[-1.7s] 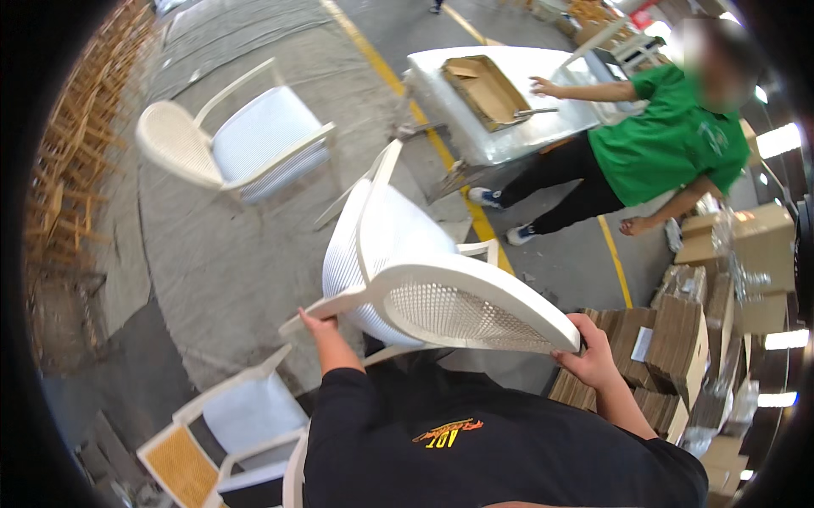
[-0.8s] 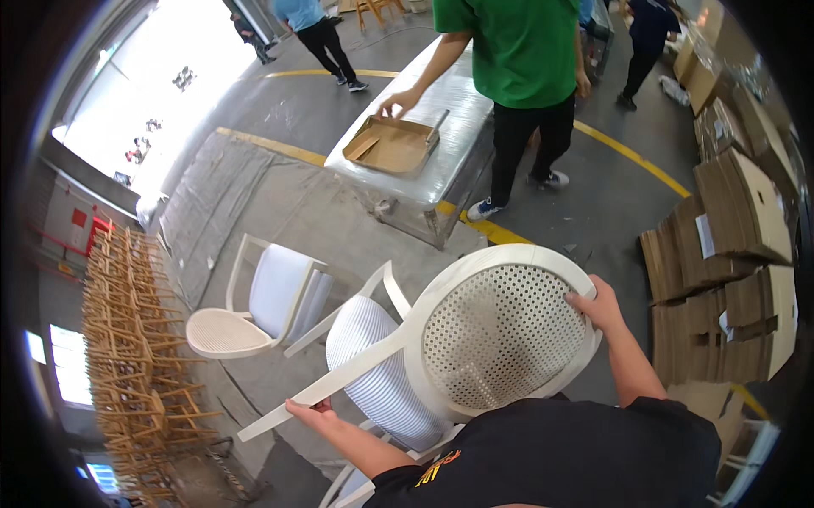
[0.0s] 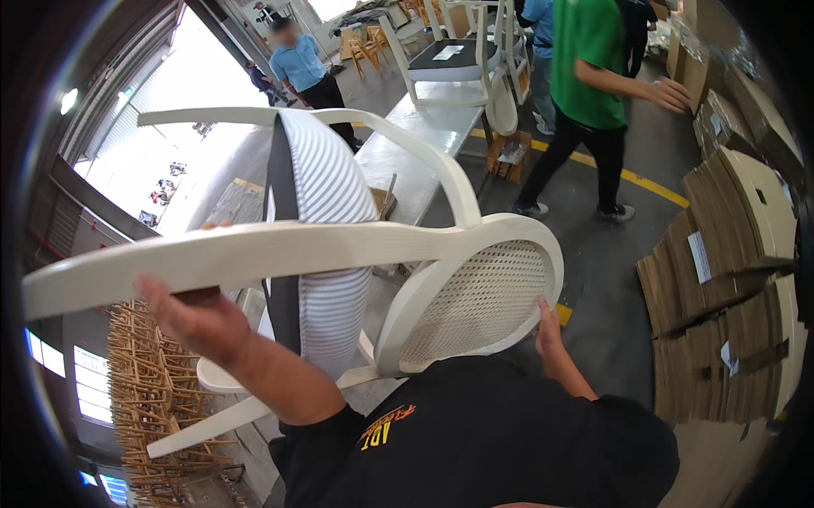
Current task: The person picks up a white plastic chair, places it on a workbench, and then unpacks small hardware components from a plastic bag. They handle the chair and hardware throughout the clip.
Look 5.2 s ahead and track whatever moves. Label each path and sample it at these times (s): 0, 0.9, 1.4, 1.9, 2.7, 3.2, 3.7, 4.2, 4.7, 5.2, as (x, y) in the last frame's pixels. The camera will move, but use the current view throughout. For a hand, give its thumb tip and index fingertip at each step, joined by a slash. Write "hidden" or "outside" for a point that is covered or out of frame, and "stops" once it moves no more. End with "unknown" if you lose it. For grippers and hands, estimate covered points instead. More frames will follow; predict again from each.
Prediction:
white armchair with striped seat: (350, 260) (417, 104) (418, 97) (423, 128) (417, 139) (409, 134) (418, 124) (407, 114) (424, 119) (422, 116)
left hand: (144, 279)/(156, 239) (365, 2)/(363, 16) (383, 10)/(380, 22) (422, 25)/(413, 32) (423, 59)/(416, 65) (464, 76)/(452, 78) (479, 74)/(465, 76) (471, 74)/(458, 76) (461, 110)/(450, 106) (463, 107)/(451, 96)
right hand: (540, 295)/(536, 292) (541, 134)/(540, 144) (531, 126)/(530, 139) (526, 147)/(531, 168) (510, 187)/(512, 206) (492, 151)/(498, 150) (452, 96)/(446, 87) (457, 101)/(451, 96) (532, 167)/(541, 177) (588, 191)/(588, 198)

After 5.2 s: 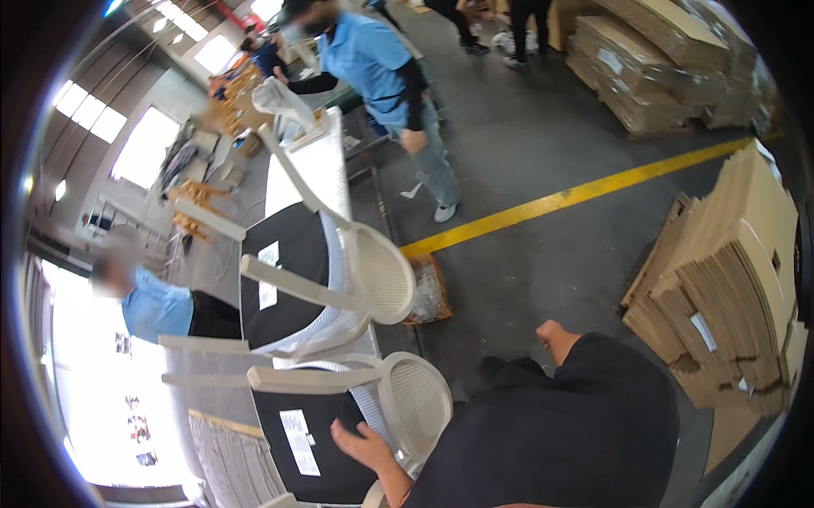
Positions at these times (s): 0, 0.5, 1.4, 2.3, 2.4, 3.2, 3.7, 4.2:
left hand: (358, 425)/(333, 420) (406, 462)/(393, 453) outside outside outside outside outside outside
right hand: (535, 336)/(538, 340) (494, 375)/(495, 365) outside outside outside outside outside outside

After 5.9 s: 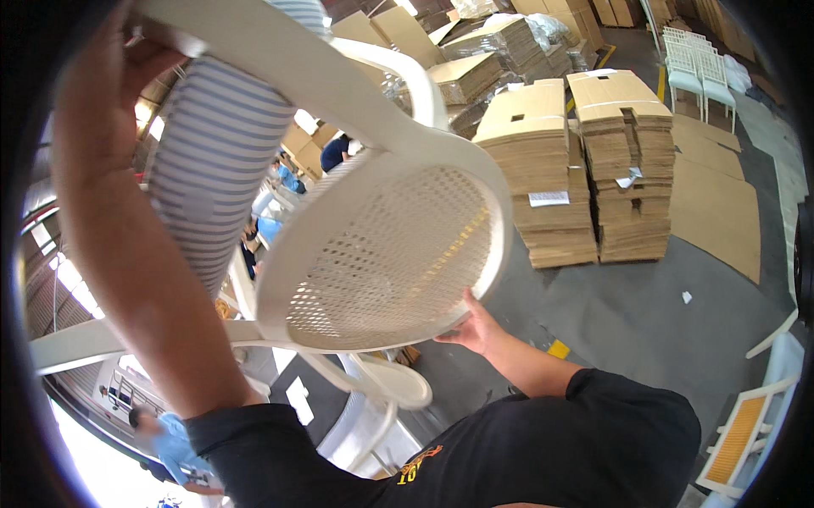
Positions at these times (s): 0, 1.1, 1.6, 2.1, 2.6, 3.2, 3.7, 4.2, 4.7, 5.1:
white armchair with striped seat: (299, 178) (295, 168) (269, 207) (264, 255) (265, 301) (287, 328) (293, 331) (292, 321) (287, 323) (294, 328)
right hand: (467, 287)/(442, 296) (363, 195)/(356, 212) (334, 221)/(335, 241) (322, 255)/(328, 274) (331, 280)/(340, 295) (349, 289)/(362, 297) (349, 291)/(357, 293) (291, 261)/(284, 263) (288, 268)/(284, 269) (299, 282)/(297, 285)

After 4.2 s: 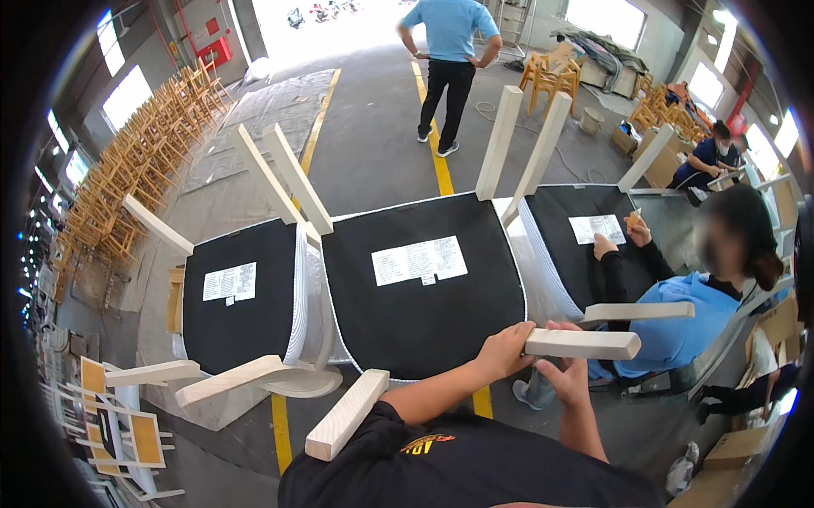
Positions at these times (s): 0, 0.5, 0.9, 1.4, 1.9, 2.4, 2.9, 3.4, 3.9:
left hand: (533, 353)/(534, 328) (526, 347)/(531, 317) (430, 400)/(426, 391) (427, 433)/(415, 425) (371, 483)/(365, 471) outside outside (209, 487)/(215, 488) (150, 428)/(156, 430)
right hand: (545, 357)/(560, 328) (542, 331)/(553, 314) (517, 329)/(523, 317) (457, 408)/(461, 408) (466, 442)/(473, 444) (325, 449)/(332, 451) (274, 431)/(276, 428) (222, 412)/(230, 415) (238, 413)/(246, 416)

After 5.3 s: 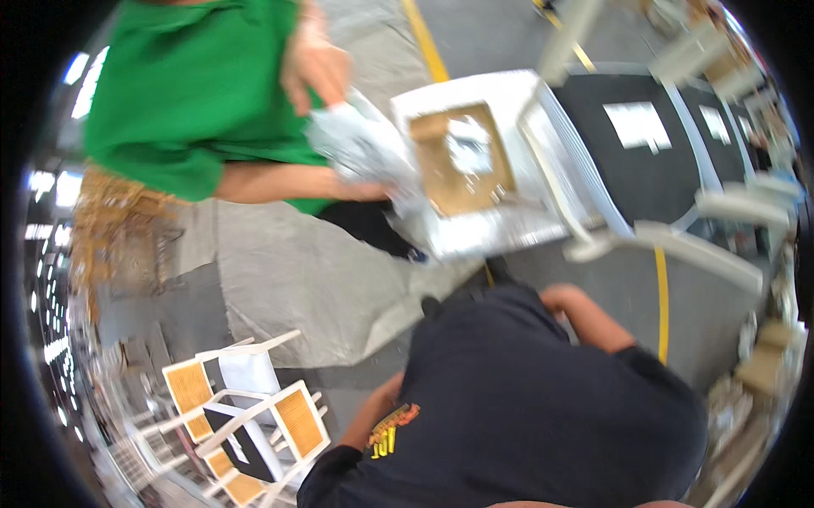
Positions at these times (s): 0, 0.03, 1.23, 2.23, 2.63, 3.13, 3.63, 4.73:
folded cardboard strip: (429, 128) (429, 128) (429, 128) (429, 128) (429, 128) (429, 128) (420, 133) (436, 109)
small plastic hardware bags: (469, 145) (469, 145) (469, 136) (471, 142) (506, 146) (484, 138) (460, 130) (464, 126)
left hand: (415, 355)/(420, 357) (417, 354)/(423, 357) (453, 340)/(453, 344) (461, 258)/(460, 260) (420, 182)/(413, 188) (448, 210)/(442, 220) (403, 149)/(391, 146) (407, 124)/(411, 112)
right hand: (541, 320)/(541, 317) (541, 317)/(543, 315) (468, 147)/(472, 132) (468, 144)/(467, 135) (501, 143)/(500, 138) (478, 137)/(493, 129) (499, 171)/(500, 174) (447, 152)/(466, 140)

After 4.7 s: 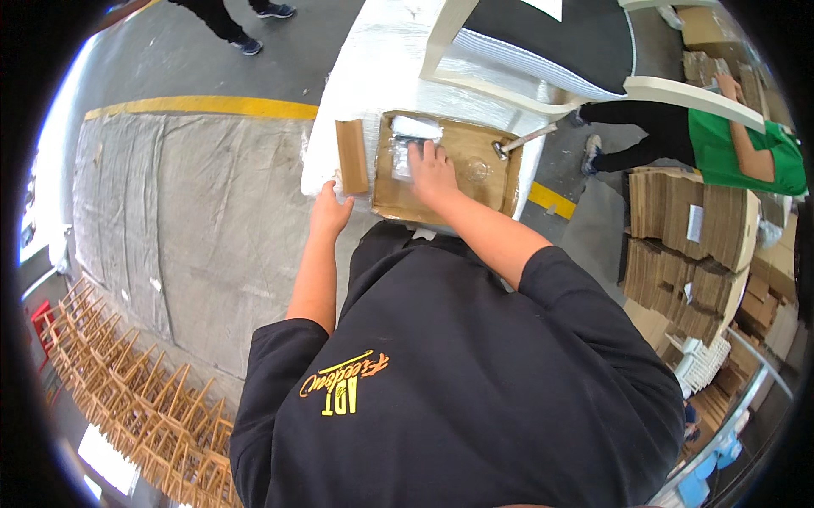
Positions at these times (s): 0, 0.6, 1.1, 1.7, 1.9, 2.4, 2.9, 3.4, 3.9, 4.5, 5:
folded cardboard strip: (352, 156) (352, 156) (352, 156) (352, 156) (352, 156) (355, 158) (342, 153) (550, 185) (551, 175) (565, 182) (565, 182)
small plastic hardware bags: (412, 146) (433, 182) (433, 167) (436, 144) (445, 141) (444, 148) (444, 148) (444, 148) (444, 148) (444, 148) (425, 156)
left hand: (347, 196)/(331, 181) (400, 164)/(414, 168) (401, 150)/(417, 154) (406, 131)/(420, 126) (417, 138)/(404, 127) (346, 144)/(330, 143) (333, 160)/(326, 158) (464, 176)/(462, 162) (355, 188)/(350, 177) (389, 152)/(392, 146) (401, 156)/(402, 150)
right hand: (414, 175)/(414, 147) (435, 187)/(424, 176) (453, 149)/(445, 151) (458, 139)/(460, 129) (470, 138)/(470, 131) (509, 171)/(506, 168) (528, 188)/(521, 187) (518, 178)/(514, 168) (513, 178)/(518, 174) (535, 187)/(543, 185) (507, 174)/(499, 167)

